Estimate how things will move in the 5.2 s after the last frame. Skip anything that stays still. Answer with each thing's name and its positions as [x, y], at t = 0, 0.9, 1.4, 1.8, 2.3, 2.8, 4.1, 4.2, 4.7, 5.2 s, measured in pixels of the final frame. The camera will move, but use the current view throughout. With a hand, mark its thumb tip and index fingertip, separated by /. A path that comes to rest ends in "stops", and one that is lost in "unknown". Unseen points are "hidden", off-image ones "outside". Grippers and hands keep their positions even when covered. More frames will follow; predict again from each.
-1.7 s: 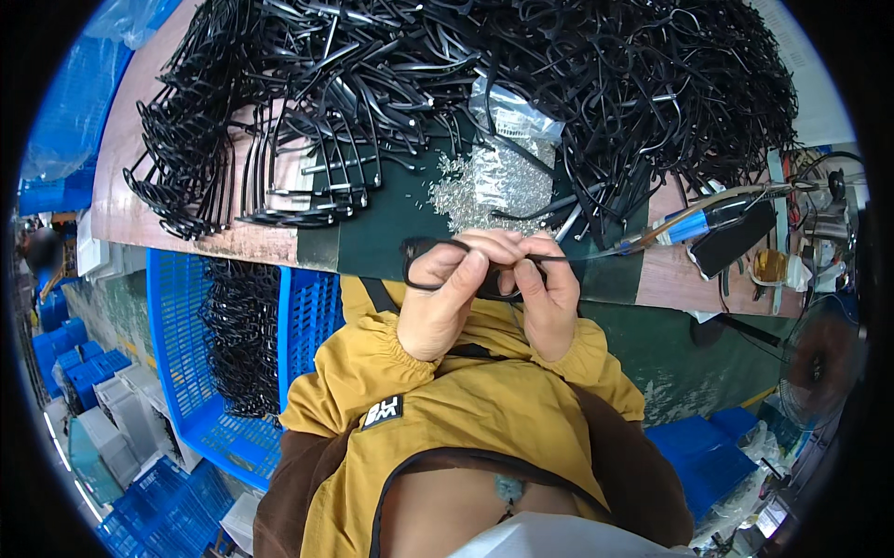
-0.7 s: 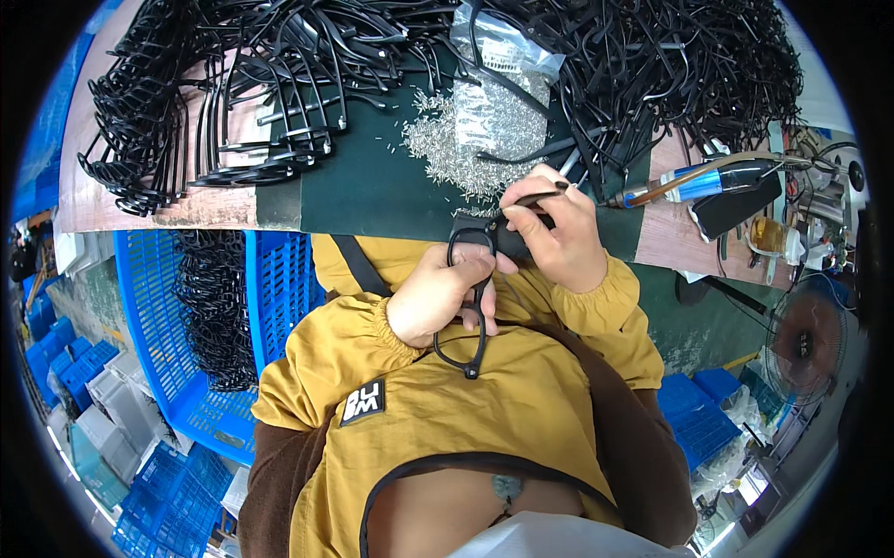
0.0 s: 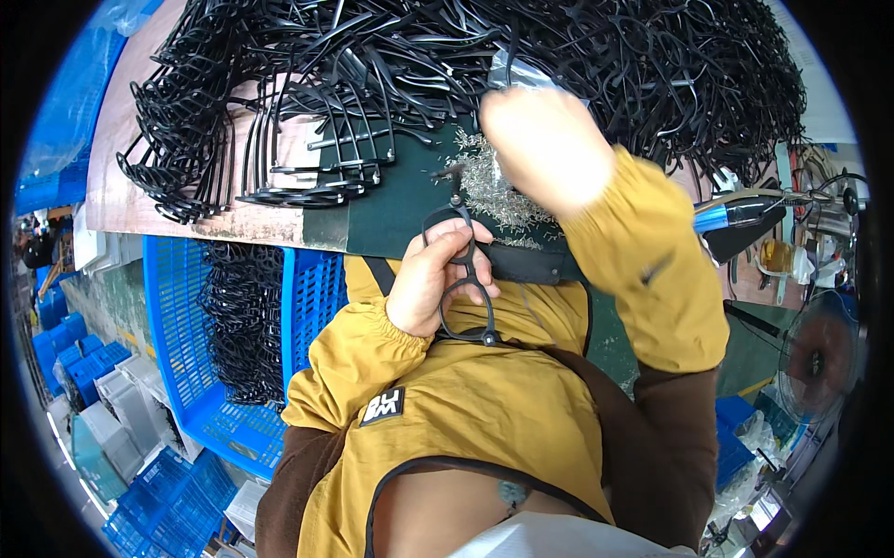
black eyeglass front frame: [465, 272] [482, 301] [497, 327] [499, 330] [501, 331] [497, 332] [511, 342] [510, 342] [504, 336] [503, 334]
black temple arm: [455, 179] [538, 352] [542, 398] [540, 401] [544, 400] [542, 400] [425, 358] [416, 350] [411, 342] [421, 337]
black temple arm: hidden [581, 252] [576, 302] [577, 304] [575, 301] [568, 297] [475, 229] [473, 226] [473, 220] [485, 219]
blue and black electric screwdriver: [724, 215] [724, 215] [724, 215] [709, 210] [672, 193] [655, 210] [666, 254] [666, 254] [649, 243] [644, 215]
left hand: [460, 225]/[484, 236] [515, 318]/[486, 274] [505, 306]/[525, 291] [509, 313]/[530, 292] [506, 317]/[529, 294] [510, 314]/[528, 295] [525, 300]/[542, 314] [527, 300]/[540, 311] [527, 288]/[536, 294] [528, 287]/[542, 294]
right hand: [504, 135]/[505, 123] [557, 254]/[559, 251] [566, 282]/[558, 270] [720, 211]/[715, 177] [677, 197]/[652, 171] [657, 227]/[623, 191] [648, 264]/[643, 218] [651, 266]/[649, 218] [625, 252]/[626, 206] [653, 223]/[625, 210]

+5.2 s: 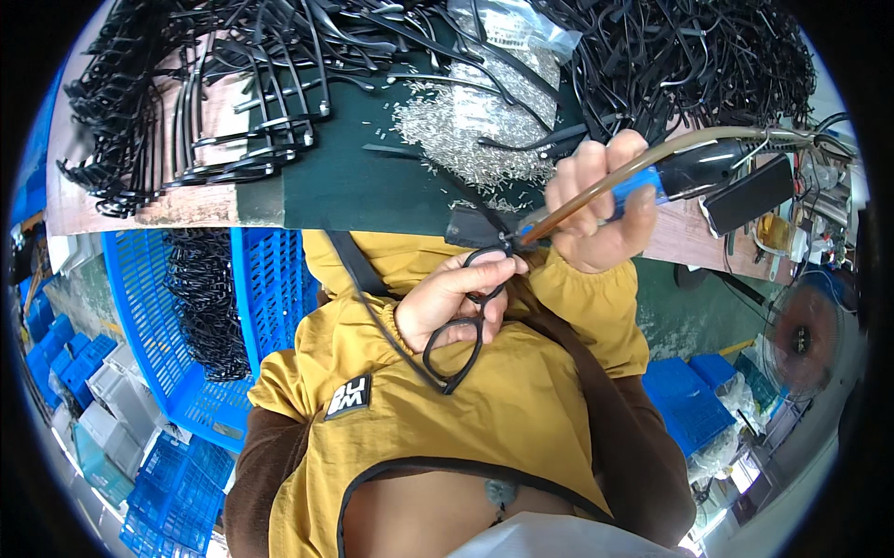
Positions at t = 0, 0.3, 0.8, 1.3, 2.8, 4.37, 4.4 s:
black eyeglass front frame: [472, 314] [212, 284] [129, 272] [185, 215] hidden hidden hidden
black temple arm: [377, 321] [286, 293] [237, 257] hidden hidden hidden hidden
black temple arm: [447, 177] [327, 163] [153, 165] hidden hidden hidden hidden
blue and black electric screwdriver: [651, 183] [711, 199] [718, 192] [715, 189] [724, 190] stops
stack of assembled black eyeglasses: [251, 137] [251, 137] [251, 137] [241, 117] hidden hidden hidden
left hand: [500, 259]/[518, 265] [231, 257]/[234, 228] [152, 228]/[149, 252] [285, 166]/[256, 133] outside [102, 188]/[107, 165] [102, 190]/[107, 169]
right hand: [663, 195]/[625, 173] [719, 174]/[708, 161] [714, 177]/[704, 161] [706, 172]/[699, 146] [646, 133]/[667, 107] [592, 211]/[586, 203] [591, 209]/[584, 202]

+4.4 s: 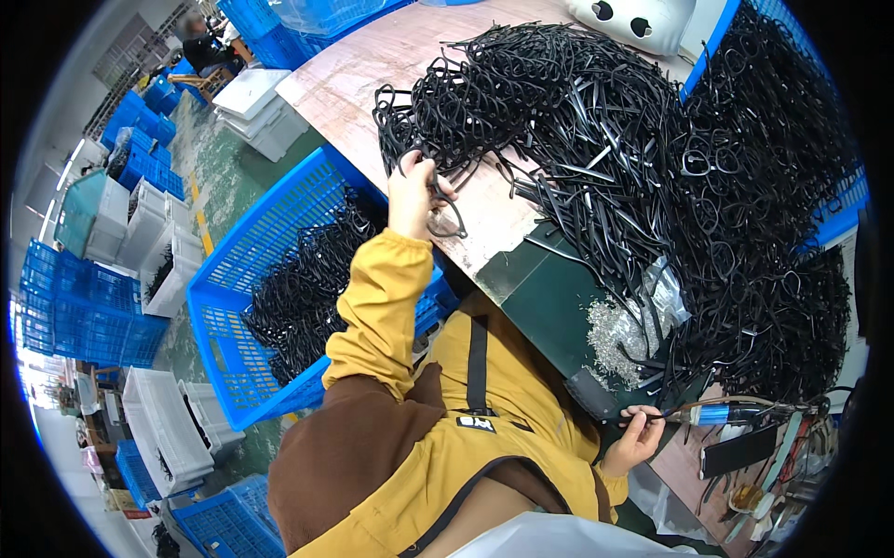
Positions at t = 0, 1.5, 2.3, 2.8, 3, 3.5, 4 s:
black eyeglass front frame: [439, 204] [560, 431] [543, 347] [569, 377] [566, 388] [567, 406] [567, 403]
black temple arm: [648, 416] [633, 397] [553, 270] [596, 389] [587, 410] [587, 442] [576, 463]
black temple arm: hidden hidden [627, 295] [628, 410] [642, 406] [641, 411] [633, 422]
left hand: [430, 161]/[429, 151] [590, 412]/[590, 431] [552, 311]/[562, 324] [585, 376]/[587, 357] [572, 404]/[576, 374] [583, 417]/[581, 400] [583, 406]/[588, 396]
right hand: [642, 414]/[641, 410] [616, 396]/[618, 393] [626, 330]/[625, 313] [628, 406]/[626, 404] [628, 394]/[626, 391] [620, 396]/[621, 394] [612, 407]/[617, 401]

